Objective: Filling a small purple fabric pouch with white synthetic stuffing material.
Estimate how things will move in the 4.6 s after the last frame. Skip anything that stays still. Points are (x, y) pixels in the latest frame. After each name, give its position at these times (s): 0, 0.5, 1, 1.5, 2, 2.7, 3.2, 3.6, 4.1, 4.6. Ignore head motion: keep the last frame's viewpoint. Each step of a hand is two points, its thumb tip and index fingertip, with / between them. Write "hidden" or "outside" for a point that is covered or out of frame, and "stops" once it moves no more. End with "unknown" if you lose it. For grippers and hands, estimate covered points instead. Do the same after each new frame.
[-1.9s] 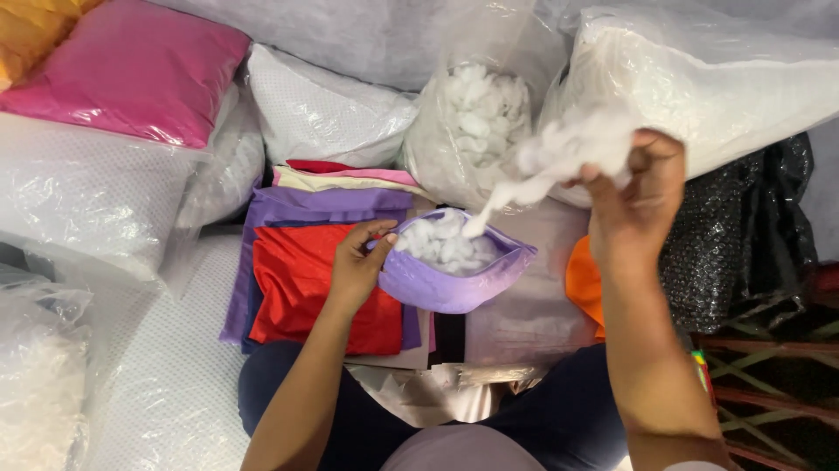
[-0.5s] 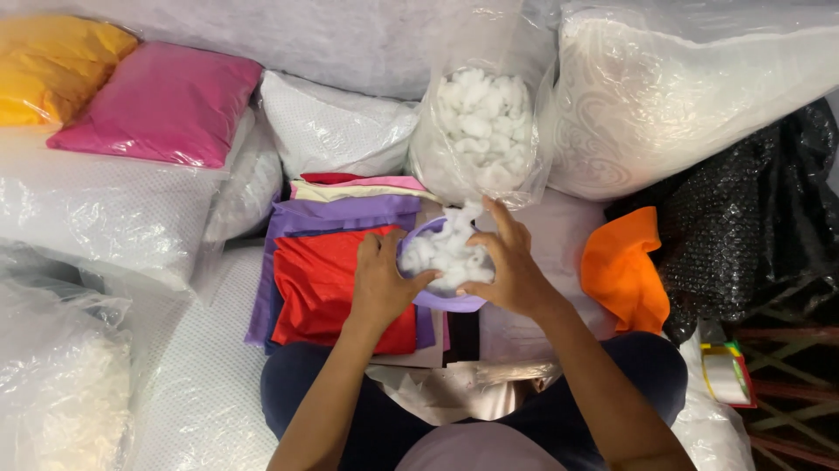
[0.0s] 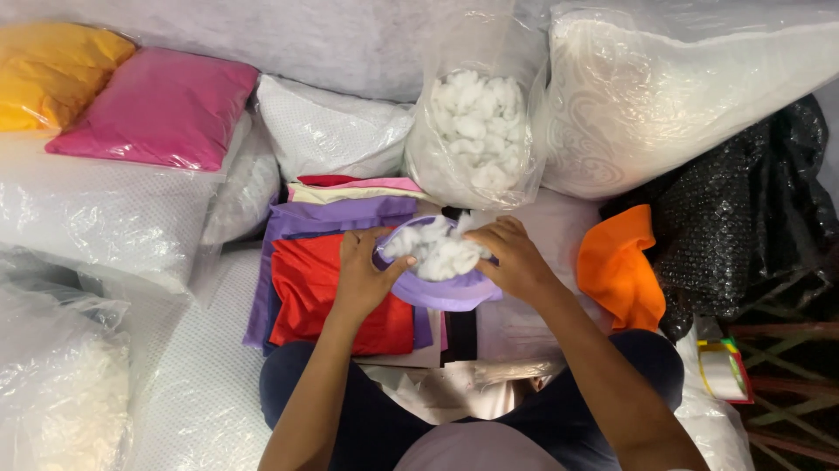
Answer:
small purple fabric pouch: (439, 266) (448, 267) (441, 269) (441, 270) (453, 271) (445, 267) (446, 272) (457, 270) (454, 263) (459, 277)
handful of white stuffing: (438, 250) (442, 254) (437, 257) (438, 256) (456, 255) (454, 250) (452, 251) hidden hidden hidden
left hand: (417, 265)/(389, 234) (429, 266)/(421, 237) (425, 263)/(418, 235) (425, 262)/(417, 235) (433, 260)/(440, 228) (491, 315)/(508, 273) (487, 305)/(491, 271) (401, 253)/(402, 232) (386, 242)/(382, 235) (385, 234)/(382, 234)
right hand: (473, 263)/(464, 238) (481, 241)/(488, 209) (473, 266)/(464, 256) (478, 267)/(466, 252) (501, 268)/(502, 247) (517, 260)/(518, 251) (519, 259)/(507, 248) (526, 261)/(504, 264) (532, 254)/(521, 252) (538, 260)/(531, 262)

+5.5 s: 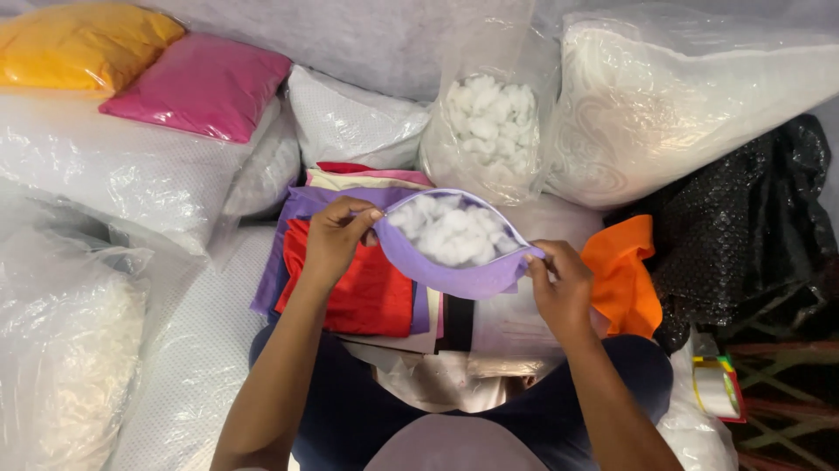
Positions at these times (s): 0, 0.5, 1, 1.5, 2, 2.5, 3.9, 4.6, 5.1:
left hand: (378, 212)/(378, 214) (380, 213)/(382, 215) (386, 215)/(387, 218) (386, 215)/(382, 218) (397, 208)/(395, 211) (397, 205)/(403, 209) (376, 223)/(397, 236) (386, 207)/(404, 202) (416, 228)/(440, 220)
right hand: (529, 253)/(525, 250) (539, 246)/(533, 250) (514, 255)/(509, 255) (511, 252)/(510, 256) (514, 257)/(517, 259) (498, 257)/(501, 253) (501, 251)/(507, 246) (504, 256)/(511, 256) (476, 255)/(483, 255)

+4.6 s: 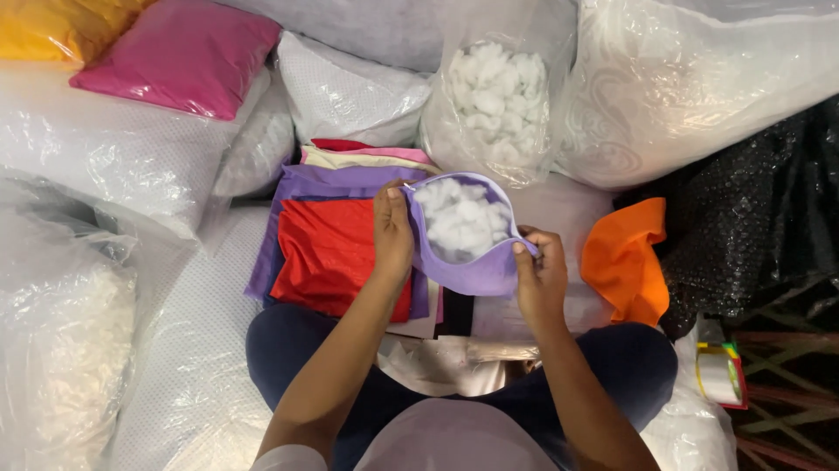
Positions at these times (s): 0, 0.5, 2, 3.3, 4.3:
left hand: (392, 189)/(411, 183) (424, 212)/(449, 203) (393, 182)/(421, 176) (363, 244)/(352, 232) (417, 243)/(396, 224)
right hand: (516, 243)/(523, 244) (485, 241)/(492, 241) (524, 238)/(530, 241) (466, 266)/(475, 234) (436, 261)/(442, 230)

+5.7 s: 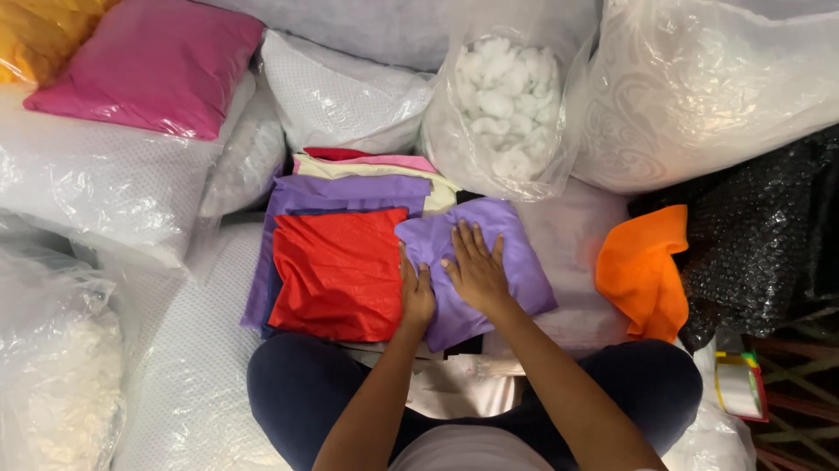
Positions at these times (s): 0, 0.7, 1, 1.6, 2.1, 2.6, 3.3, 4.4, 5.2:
left hand: (425, 265)/(403, 244) (426, 264)/(407, 249) (423, 263)/(404, 250) (455, 264)/(431, 234) (444, 265)/(424, 238) (439, 266)/(421, 239) (372, 244)/(374, 237) (405, 233)/(403, 236) (406, 243)/(407, 233)
right hand: (445, 261)/(455, 230) (475, 276)/(495, 246) (477, 286)/(497, 254) (465, 272)/(475, 240) (461, 272)/(475, 239) (460, 288)/(474, 255) (437, 329)/(435, 319) (561, 278)/(573, 271) (554, 274)/(558, 268)

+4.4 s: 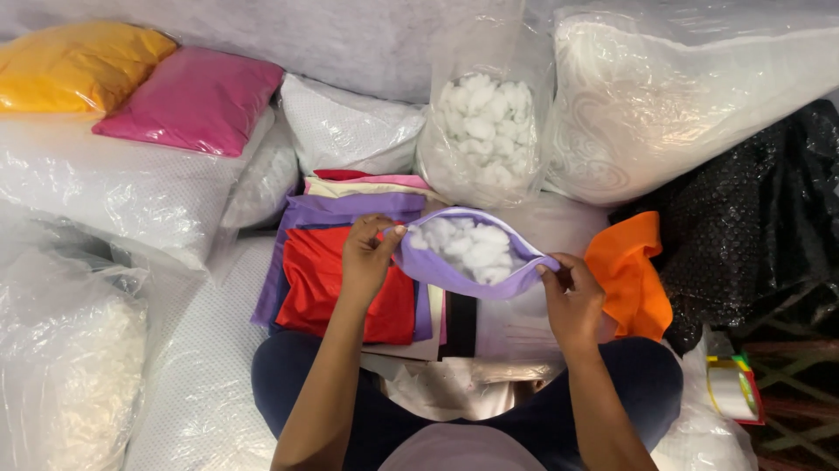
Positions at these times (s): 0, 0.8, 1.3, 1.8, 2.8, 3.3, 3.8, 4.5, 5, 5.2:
small purple fabric pouch: (472, 254) (466, 261) (469, 264) (457, 269) (462, 274) (461, 269) (459, 269) (459, 272) stops
left hand: (400, 227)/(398, 230) (402, 239)/(403, 230) (380, 219)/(400, 211) (394, 270)/(385, 255) (412, 260)/(397, 256) (428, 276)/(397, 254) (445, 284)/(397, 262) (416, 280)/(398, 267) (409, 276)/(397, 272) (406, 278)/(395, 272)
right hand: (538, 265)/(547, 258) (532, 262)/(535, 256) (485, 316)/(484, 310) (461, 282)/(470, 253) (438, 280)/(446, 246) (435, 283)/(436, 254) (445, 280)/(439, 248) (441, 287)/(446, 256) (446, 286)/(456, 254) (448, 286)/(458, 253)

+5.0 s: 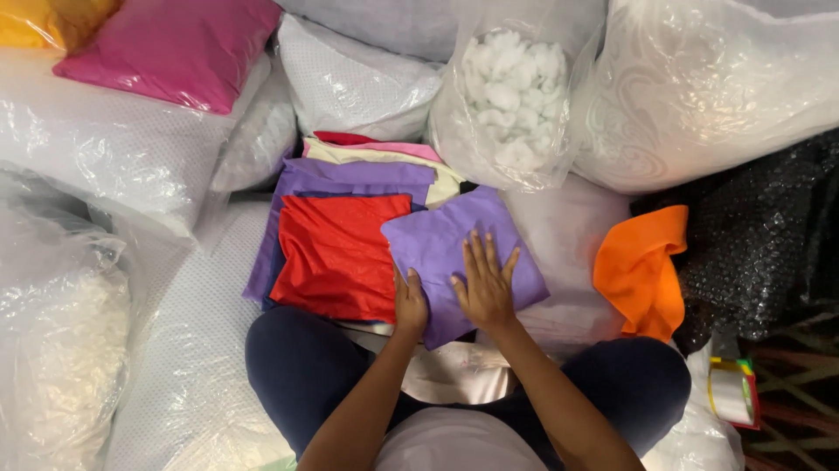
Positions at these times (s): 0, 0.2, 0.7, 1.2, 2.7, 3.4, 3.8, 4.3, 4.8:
small purple fabric pouch: (464, 266) (464, 267) (463, 269) (483, 251) (477, 249) (457, 269) stops
left hand: (413, 263)/(399, 256) (410, 266)/(397, 256) (405, 259)/(395, 252) (428, 253)/(410, 242) (377, 189)/(403, 212) (382, 272)/(365, 252) (419, 268)/(380, 252) (420, 265)/(388, 250) (413, 272)/(386, 255)
right hand: (452, 277)/(465, 242) (454, 276)/(467, 241) (453, 290)/(460, 256) (460, 301)/(462, 274) (553, 276)/(557, 286) (456, 284)/(464, 249) (443, 273)/(451, 239) (428, 272)/(430, 241) (434, 289)/(438, 256)

